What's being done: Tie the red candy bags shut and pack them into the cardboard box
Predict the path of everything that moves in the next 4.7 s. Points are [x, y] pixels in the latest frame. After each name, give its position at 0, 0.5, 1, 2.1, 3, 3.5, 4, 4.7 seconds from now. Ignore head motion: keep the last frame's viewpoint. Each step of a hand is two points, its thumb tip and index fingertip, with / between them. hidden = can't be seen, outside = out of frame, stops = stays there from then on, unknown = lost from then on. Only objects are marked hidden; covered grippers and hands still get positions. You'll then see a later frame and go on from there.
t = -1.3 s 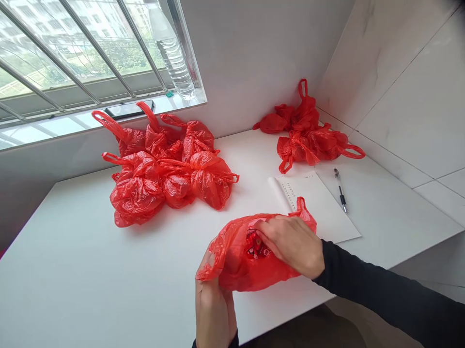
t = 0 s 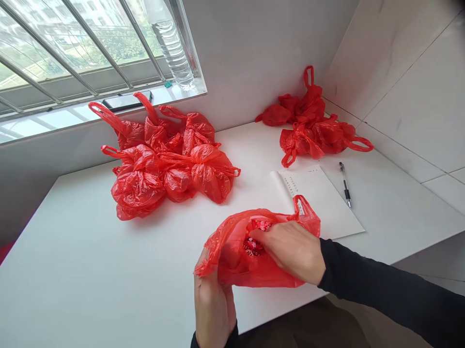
red plastic candy bag: [253, 249] [255, 250] [255, 251] [298, 291] [295, 268] [294, 282] [278, 280] [266, 269]
left hand: [223, 245]/[223, 235] [222, 244]/[222, 232] [221, 244]/[225, 232] [223, 227]/[223, 254] [322, 264]/[322, 223] [251, 217]/[274, 225] [266, 258]/[260, 250] [215, 274]/[214, 235]
right hand: [275, 243]/[265, 247] [286, 239]/[274, 243] [281, 262]/[267, 260] [368, 205]/[346, 204] [286, 331]/[253, 324] [300, 209]/[292, 217] [268, 258]/[243, 218] [285, 218]/[283, 228]

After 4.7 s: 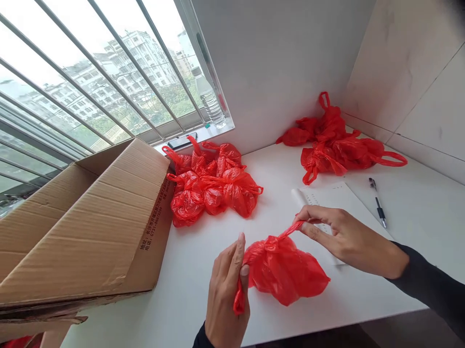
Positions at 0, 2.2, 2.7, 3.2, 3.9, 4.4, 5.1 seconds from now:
red plastic candy bag: [283, 269] [205, 159] [181, 187] [204, 185] [208, 190] stops
red plastic candy bag: [341, 155] [341, 155] [341, 155] [341, 155] [337, 150] [311, 170] [290, 229]
small red plastic candy bag: [315, 160] [315, 160] [315, 160] [315, 160] [315, 160] [320, 149] [309, 170]
left hand: [244, 267]/[243, 237] [197, 143]/[197, 146] [172, 169]/[164, 167] [212, 185]/[205, 177] [246, 209]/[248, 192] [255, 214]/[257, 201] [268, 239]/[274, 235]

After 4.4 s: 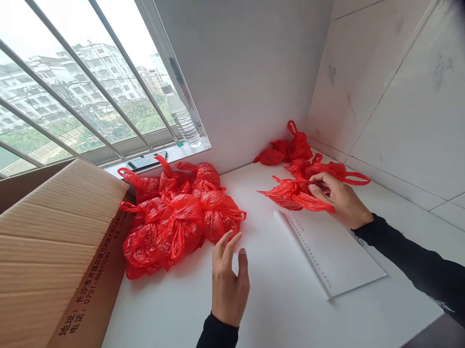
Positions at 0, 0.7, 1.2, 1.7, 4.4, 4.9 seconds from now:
red plastic candy bag: [294, 194] [285, 271] [276, 289] [278, 298] [239, 264] [231, 251]
small red plastic candy bag: [299, 172] [292, 194] stops
left hand: [241, 252]/[242, 234] [259, 286]/[265, 278] [274, 320]/[261, 290] [259, 327]/[264, 309] unknown
right hand: [310, 187]/[309, 185] [314, 252]/[303, 245] [355, 334]/[322, 328] unknown

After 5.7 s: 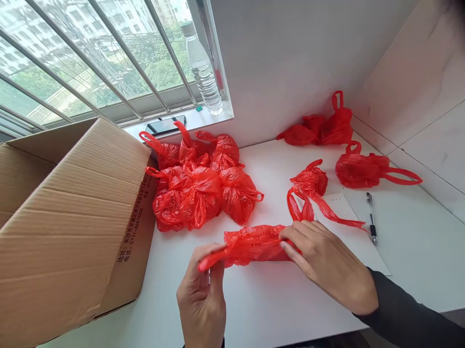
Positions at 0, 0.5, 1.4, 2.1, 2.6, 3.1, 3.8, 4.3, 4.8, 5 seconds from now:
red plastic candy bag: [254, 245] [253, 244] [256, 240] [264, 255] [266, 255] [265, 255] [269, 255] [264, 255] [268, 254] [264, 262]
left hand: [221, 258]/[224, 250] [222, 254]/[217, 256] [233, 256]/[239, 260] [235, 258]/[221, 236] [232, 254]/[217, 230] [229, 254]/[216, 230] [233, 255]/[219, 231] [223, 263]/[221, 251] [227, 271]/[221, 261] [200, 285]/[212, 293]
right hand: [288, 242]/[285, 246] [289, 252]/[284, 259] [291, 257]/[275, 266] [293, 250]/[283, 248] [277, 252]/[270, 246] [279, 253]/[266, 251] [284, 259]/[274, 260] [294, 253]/[274, 243] [303, 240]/[290, 240] [323, 253]/[310, 253]

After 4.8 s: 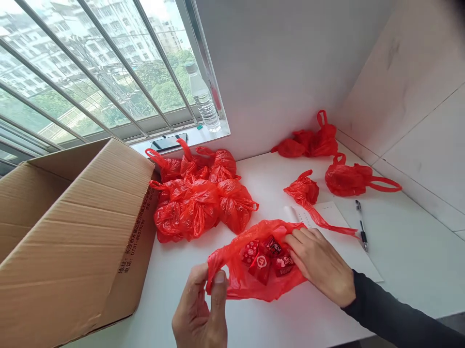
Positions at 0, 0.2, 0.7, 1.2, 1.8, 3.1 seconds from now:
red plastic candy bag: [262, 261] [254, 264] [282, 286] [280, 292] [273, 293] [264, 269]
left hand: [222, 274]/[217, 266] [198, 282]/[208, 292] [222, 273]/[213, 236] [297, 303]/[291, 289] [271, 281]/[270, 293] [219, 287]/[221, 264]
right hand: [296, 248]/[284, 249] [306, 256]/[295, 257] [319, 278]/[308, 243] [289, 328]/[263, 298] [281, 301]/[272, 292] [297, 247]/[301, 256]

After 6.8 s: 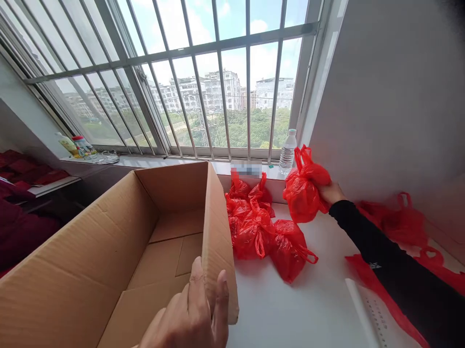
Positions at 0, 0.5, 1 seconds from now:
red plastic candy bag: [305, 189] [301, 216] [320, 228]
red plastic candy bag: [289, 249] [289, 249] [308, 283]
open cardboard box: hidden [136, 282] [154, 292]
right hand: [309, 178]/[308, 177] [301, 207]/[299, 206] [327, 258]/[310, 255]

